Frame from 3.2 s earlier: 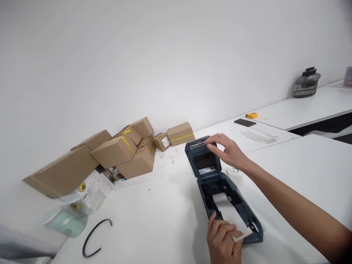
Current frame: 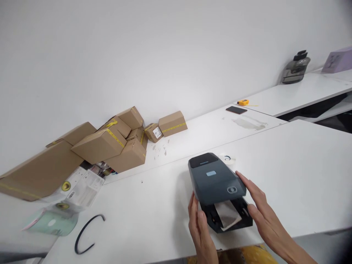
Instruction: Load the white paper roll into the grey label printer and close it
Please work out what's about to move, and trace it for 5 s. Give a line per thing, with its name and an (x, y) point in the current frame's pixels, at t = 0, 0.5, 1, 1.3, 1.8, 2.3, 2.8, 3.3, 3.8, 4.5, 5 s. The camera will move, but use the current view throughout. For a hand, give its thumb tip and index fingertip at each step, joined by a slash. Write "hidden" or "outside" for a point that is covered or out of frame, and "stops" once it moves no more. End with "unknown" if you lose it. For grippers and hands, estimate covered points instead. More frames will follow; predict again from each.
grey label printer: (218, 191) (213, 184) (214, 183) (214, 182) (214, 181) (214, 182) (214, 181) (213, 182) (210, 182) (212, 182) (214, 186)
small narrow white paper roll: (212, 187) (212, 187) (212, 187) (213, 189) (212, 190) (228, 183) (242, 176) stops
large wide white paper roll: (228, 161) (228, 161) (228, 161) (228, 161) (228, 161) (228, 161) (228, 161) (228, 159) (211, 186) (210, 184) (210, 183)
left hand: (196, 209)/(194, 194) (200, 177)/(194, 169) (202, 177)/(193, 169) (200, 178)/(189, 169) (196, 178)/(187, 168) (196, 178)/(190, 169) (197, 177)/(190, 168) (196, 178)/(192, 169) (194, 179)/(197, 175) (196, 179)/(198, 175) (192, 182)/(189, 175)
right hand: (247, 200)/(241, 176) (204, 133)/(203, 125) (217, 142)/(211, 140) (211, 184)/(209, 188) (217, 193)/(209, 189) unknown

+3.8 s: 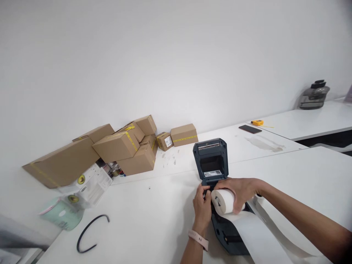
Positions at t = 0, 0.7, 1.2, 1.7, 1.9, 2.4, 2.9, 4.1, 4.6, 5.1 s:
grey label printer: (224, 197) (226, 197) (229, 201) (233, 210) (233, 211) (232, 211) (232, 212) (230, 210) (233, 211) (235, 202)
left hand: (207, 191)/(210, 188) (209, 191)/(210, 188) (205, 193)/(201, 187) (220, 220)/(205, 208) (223, 224)/(209, 212) (223, 224)/(211, 212) (224, 244)/(216, 237) (208, 238)/(217, 247) (218, 236)/(210, 214) (195, 185)/(194, 176)
right hand: (239, 216)/(216, 195) (223, 204)/(211, 187) (228, 140)/(217, 143) (255, 221)/(248, 203) (255, 219)/(250, 203) (255, 221)/(249, 206) (258, 224)/(254, 206) (244, 230)/(233, 216) (264, 237)/(254, 211) (237, 176)/(230, 156)

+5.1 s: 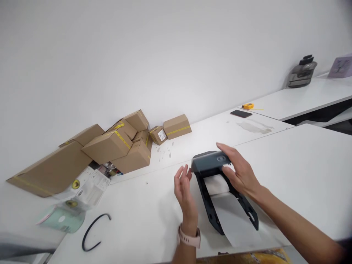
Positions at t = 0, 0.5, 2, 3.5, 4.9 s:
grey label printer: (222, 191) (217, 184) (214, 183) (219, 184) (220, 183)
large wide white paper roll: (216, 185) (216, 185) (217, 188) hidden (227, 159)
left hand: (185, 179)/(184, 169) (201, 178)/(198, 175) (203, 179)/(192, 171) (202, 177)/(193, 171) (200, 177)/(193, 171)
right hand: (223, 165)/(217, 146) (199, 126)/(197, 123) (228, 201)/(208, 186) unknown

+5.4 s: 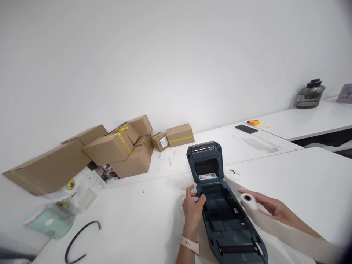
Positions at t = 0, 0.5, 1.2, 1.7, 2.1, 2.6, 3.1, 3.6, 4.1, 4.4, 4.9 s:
grey label printer: (222, 204) (221, 205) (221, 204) (230, 213) (226, 220) (226, 218) (227, 218) (228, 219) (226, 218) (227, 218) (224, 207)
small narrow white paper roll: (236, 205) (219, 209) stops
left hand: (202, 194)/(194, 186) (208, 193)/(198, 185) (230, 251)/(240, 257) unknown

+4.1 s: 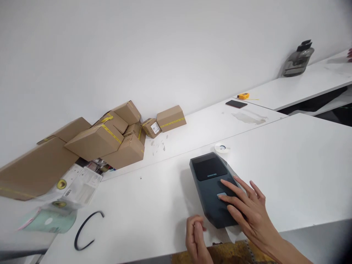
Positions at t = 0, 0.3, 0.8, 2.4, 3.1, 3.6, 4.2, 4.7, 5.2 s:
grey label printer: (218, 190) (220, 190) (216, 181) (214, 180) stops
small narrow white paper roll: (213, 183) (213, 183) (213, 183) (259, 173) (253, 177) stops
large wide white paper roll: (222, 151) (222, 151) (222, 151) (222, 151) (224, 152) (223, 163) (212, 183) (210, 181) (211, 180)
left hand: (197, 221)/(205, 223) (199, 214)/(195, 196) (194, 167)/(189, 162) (197, 173)/(184, 156) (199, 173)/(184, 156) (197, 174)/(184, 156) (196, 176)/(184, 157) (196, 176)/(183, 157) (197, 173)/(185, 161)
right hand: (231, 205)/(221, 198) (255, 203)/(244, 182) (207, 130)/(206, 120) (252, 181)/(241, 167) (226, 158)/(218, 146) (231, 180)/(213, 167) (222, 196)/(206, 178) (216, 192)/(204, 178) (200, 144)/(200, 145)

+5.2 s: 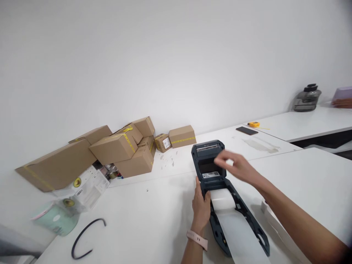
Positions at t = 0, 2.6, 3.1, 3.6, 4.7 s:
grey label printer: (224, 199) (233, 211) (231, 211) (231, 212) (223, 198)
left hand: (208, 190)/(196, 177) outside outside (208, 241)/(217, 247) (208, 191)/(202, 185)
right hand: (214, 160)/(213, 162) (283, 257)/(266, 229) (259, 244)/(244, 223) (253, 235)/(240, 215) (216, 141)/(214, 137)

